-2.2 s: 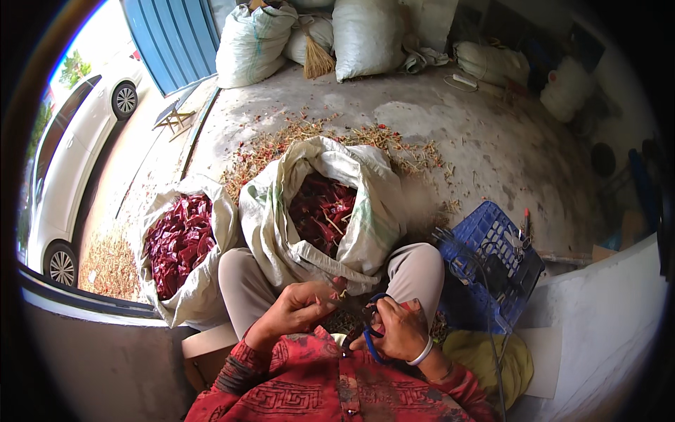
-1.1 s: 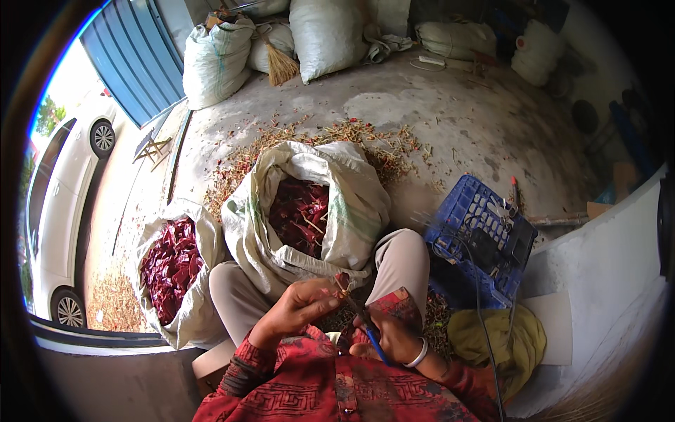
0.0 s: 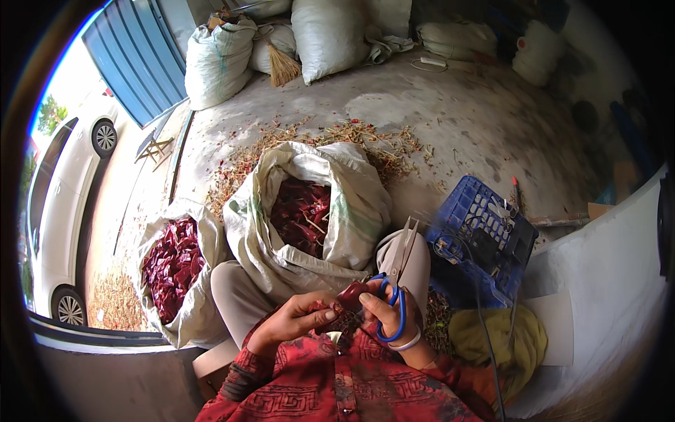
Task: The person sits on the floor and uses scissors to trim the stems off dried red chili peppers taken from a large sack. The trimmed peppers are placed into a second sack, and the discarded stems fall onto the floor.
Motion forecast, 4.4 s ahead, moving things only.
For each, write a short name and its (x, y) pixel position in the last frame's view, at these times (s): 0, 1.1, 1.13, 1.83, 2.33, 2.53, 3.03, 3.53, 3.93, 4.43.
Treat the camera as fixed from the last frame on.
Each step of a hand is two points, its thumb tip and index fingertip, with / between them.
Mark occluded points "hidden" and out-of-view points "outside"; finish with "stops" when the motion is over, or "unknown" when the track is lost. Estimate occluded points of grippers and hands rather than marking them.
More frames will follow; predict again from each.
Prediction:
blue-handled scissors: (395, 285) (362, 301) (363, 301) (383, 269) (360, 316) (361, 317) (354, 327) (360, 318) (361, 320) (368, 308)
handful of dried red chilies: (346, 300) (335, 305) (335, 305) (339, 304) (300, 298) (298, 299) (302, 299) (303, 301) (311, 297) (328, 293)
left hand: (331, 314)/(339, 311) (340, 309)/(341, 300) (341, 310)/(342, 301) (338, 310)/(339, 301) (318, 298)/(314, 285) (317, 301)/(314, 289) (317, 299)/(316, 292) (320, 304)/(320, 294) (327, 301)/(326, 294) (337, 302)/(337, 291)
right hand: (364, 294)/(365, 293) (347, 295)/(353, 286) (347, 295)/(353, 286) (350, 284)/(353, 279) (348, 326)/(372, 307) (350, 327)/(373, 310) (361, 333)/(354, 357) (344, 336)/(364, 303) (354, 329)/(373, 324) (346, 317)/(361, 299)

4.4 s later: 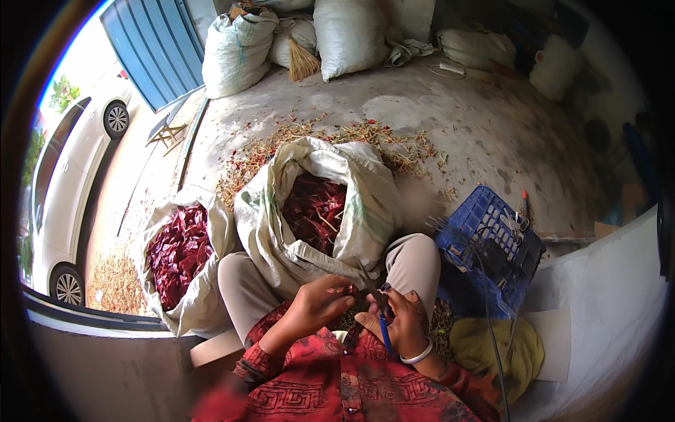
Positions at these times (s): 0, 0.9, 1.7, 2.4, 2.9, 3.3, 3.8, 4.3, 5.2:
blue-handled scissors: (381, 309) (387, 281) (373, 310) (369, 316) (366, 316) (377, 310) (371, 302) (370, 293) (338, 322)
handful of dried red chilies: (342, 291) (347, 288) (328, 283) (327, 288) (333, 285) (339, 282) (192, 236) hidden hidden
left hand: (349, 301)/(350, 290) (353, 296)/(353, 274) (334, 285)/(339, 281) (333, 290)/(336, 286) (339, 288)/(343, 285) (342, 290)/(346, 265) (201, 240)/(193, 231) (316, 236)/(317, 231) (296, 253)/(298, 252)
right hand: (358, 317)/(374, 300) (358, 288)/(358, 297) (356, 321)/(376, 304) (352, 339)/(370, 308) (354, 324)/(375, 315) (355, 323)/(364, 317) (355, 313)/(373, 307) (354, 304)/(366, 299) (342, 332)/(348, 321)

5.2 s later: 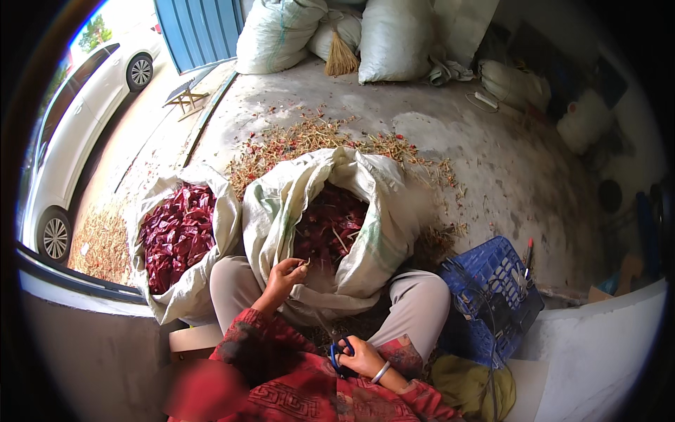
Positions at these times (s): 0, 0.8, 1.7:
blue-handled scissors: (334, 344) (363, 339) (366, 343)
dried red chili pepper: (298, 269) (323, 303) (331, 308)
left hand: (305, 266)/(306, 264) (330, 310)/(331, 306) (335, 314)/(340, 314)
right hand: (336, 355)/(344, 344) (355, 357)/(365, 352) (352, 362)/(375, 348)

